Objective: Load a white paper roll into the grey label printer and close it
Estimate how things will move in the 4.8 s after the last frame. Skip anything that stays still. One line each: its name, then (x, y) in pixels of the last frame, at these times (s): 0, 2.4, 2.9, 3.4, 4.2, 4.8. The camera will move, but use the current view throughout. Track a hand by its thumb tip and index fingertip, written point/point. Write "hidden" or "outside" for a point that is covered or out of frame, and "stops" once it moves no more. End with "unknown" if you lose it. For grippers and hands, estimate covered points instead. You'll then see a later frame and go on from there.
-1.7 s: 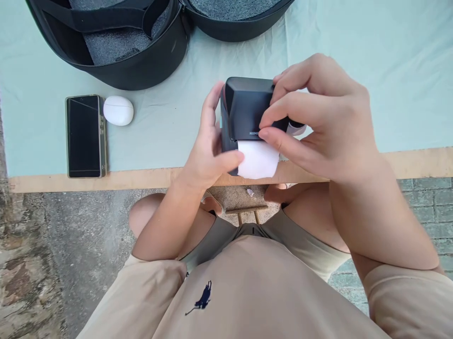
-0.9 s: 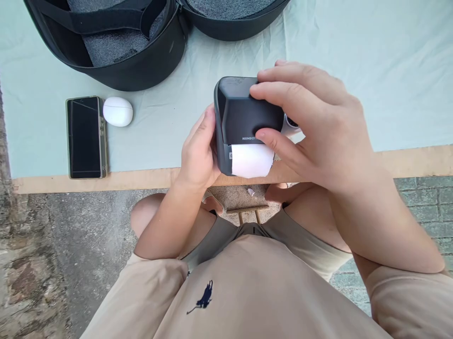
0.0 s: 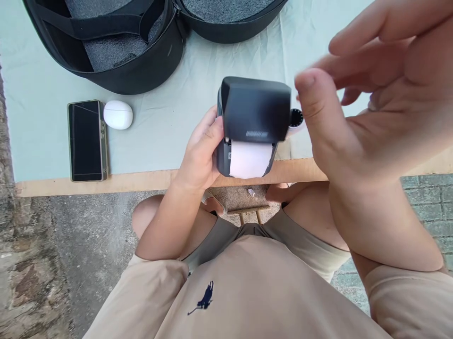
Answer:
white paper roll with narrow core: (251, 157) (342, 84) (347, 82) stops
white paper roll with wide black core: (294, 121) (294, 121) (291, 119) (327, 75) (252, 115) (249, 127)
left hand: (223, 109)/(244, 102) (217, 107)/(241, 105) (213, 106)/(240, 107) unknown

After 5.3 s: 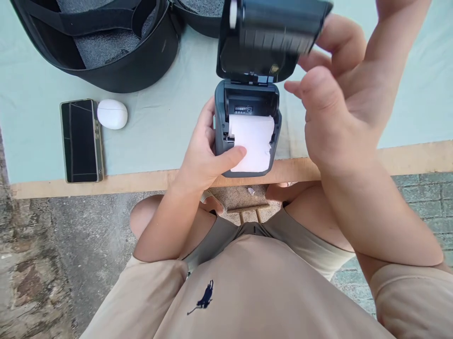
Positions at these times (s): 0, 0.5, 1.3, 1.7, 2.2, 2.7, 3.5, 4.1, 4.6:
grey label printer: (248, 122) (246, 125) (247, 126) (246, 118) (246, 123) (243, 125) (236, 117) stops
white paper roll with wide black core: (251, 137) (251, 158) (249, 160) (247, 140) (248, 128) (281, 108) (330, 93) (297, 107) (289, 115)
left hand: (249, 149)/(237, 101) (245, 147)/(234, 101) (201, 102)/(240, 109) (204, 105)/(232, 99) (228, 121)/(238, 101) (221, 119)/(236, 111) (204, 107)/(229, 112) stops
right hand: (315, 70)/outside (259, 131)/(261, 74) (264, 139)/(260, 78) (276, 108)/(295, 61) (261, 123)/(254, 114) (290, 127)/(292, 70) (309, 101)/(311, 81) (288, 118)/(291, 99) (277, 126)/(274, 111)

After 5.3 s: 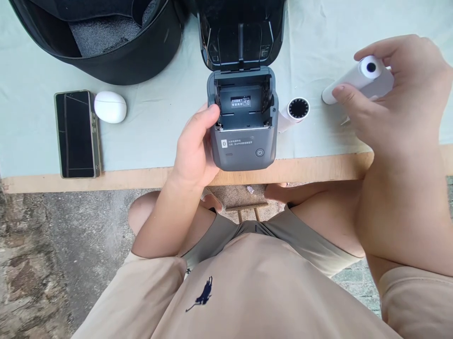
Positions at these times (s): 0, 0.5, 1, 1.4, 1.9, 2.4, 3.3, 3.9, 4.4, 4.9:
grey label printer: (243, 113) (244, 115) (243, 119) (244, 122) (245, 121) (242, 119) (249, 119) (241, 113) (253, 120) (252, 120)
white paper roll with narrow core: (353, 80) (345, 70) (267, 82) (259, 97) (259, 105) (242, 122) (251, 107) (241, 118) (257, 133) (256, 157)
left hand: (211, 103)/(236, 101) (219, 103)/(240, 105) (223, 106)/(241, 97) (231, 113)/(244, 101) (235, 113)/(241, 103) (224, 107)/(234, 105) (243, 127)/(245, 93) (241, 128)/(235, 98) (254, 159)/(228, 80) (252, 155)/(236, 87)
right hand: (332, 97)/(352, 55) (359, 71)/(345, 39) (270, 109)/(257, 42) (268, 117)/(254, 92) (268, 116)/(252, 104) (249, 140)/(245, 145) (274, 111)/(263, 111) (254, 132)/(257, 112) unknown

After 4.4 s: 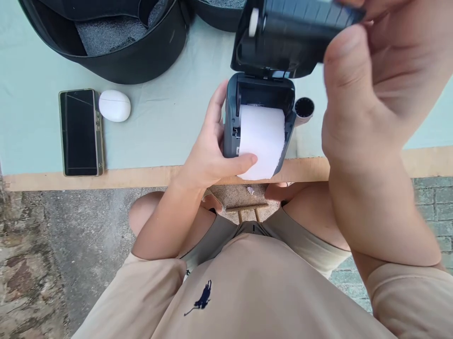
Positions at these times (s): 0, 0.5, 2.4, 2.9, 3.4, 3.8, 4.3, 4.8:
grey label printer: (259, 119) (258, 119) (254, 116) (262, 122) (252, 116) (253, 116) (253, 114) (250, 114)
white paper roll with narrow core: (262, 132) (261, 155) (255, 122) (263, 125) (412, 50) (352, 74) (359, 73) (359, 73)
white paper roll with wide black core: (303, 111) (303, 111) (303, 111) (303, 111) (303, 111) (303, 111) (303, 111) (334, 94)
left hand: (259, 157)/(234, 80) (257, 154)/(242, 86) (230, 106)/(247, 99) (242, 119)/(252, 101) (220, 102)/(250, 99) (227, 103)/(251, 96) (225, 102)/(250, 100) (221, 102)/(250, 94)

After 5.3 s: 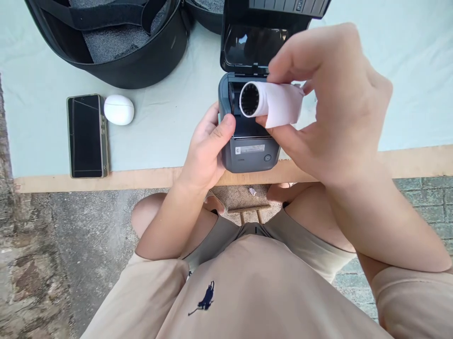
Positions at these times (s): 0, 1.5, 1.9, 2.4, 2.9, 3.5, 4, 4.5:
grey label printer: (250, 119) (261, 119) (255, 121) (257, 123) (259, 126) (261, 120) (259, 123) (251, 120)
white paper roll with wide black core: (270, 102) (262, 134) (258, 149) (255, 159) (257, 162) (260, 128) (258, 128) (366, 75)
left hand: (235, 113)/(243, 102) (258, 152)/(252, 109) (256, 151)/(245, 111) (245, 121)/(250, 100) (218, 103)/(253, 108) (234, 111)/(248, 101) (235, 112)/(251, 103) (224, 108)/(243, 102)
right hand: (273, 104)/(264, 82) (311, 90)/outside (275, 131)/(271, 103) (263, 135)/(261, 82) (277, 135)/(267, 78) (349, 38)/(376, 10) (265, 130)/(257, 110) (369, 47)/(315, 65)

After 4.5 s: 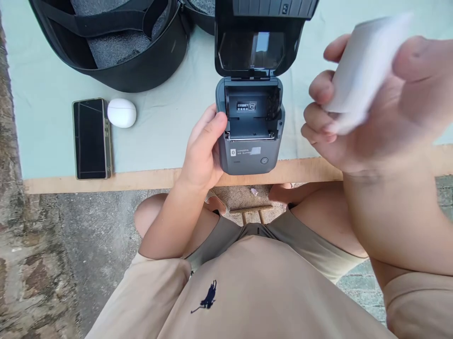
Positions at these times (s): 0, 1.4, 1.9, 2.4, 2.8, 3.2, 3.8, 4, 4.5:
grey label printer: (250, 121) (245, 113) (245, 114) (249, 118) (250, 118) (252, 119) (251, 120) (252, 120) (257, 119)
white paper roll with narrow core: hidden (347, 83) (377, 62) (310, 72) (262, 104) (250, 114) (255, 127) (257, 130) (260, 137)
white paper roll with wide black core: (365, 73) (291, 113) stops
left hand: (223, 110)/(241, 103) (209, 100)/(241, 102) (204, 96)/(240, 104) (223, 110)/(238, 104) (227, 109)/(243, 105) (228, 109)/(246, 102) (252, 139)/(244, 110) (253, 139)/(246, 108) (257, 148)/(247, 111)
right hand: (365, 46)/(313, 65) (326, 105)/(346, 52) (366, 69)/(372, 39) (288, 106)/(297, 27) (273, 101)/(262, 97) (264, 108)/(260, 117) (266, 145)/(270, 136) (269, 142)/(267, 125) (329, 60)/(309, 18)

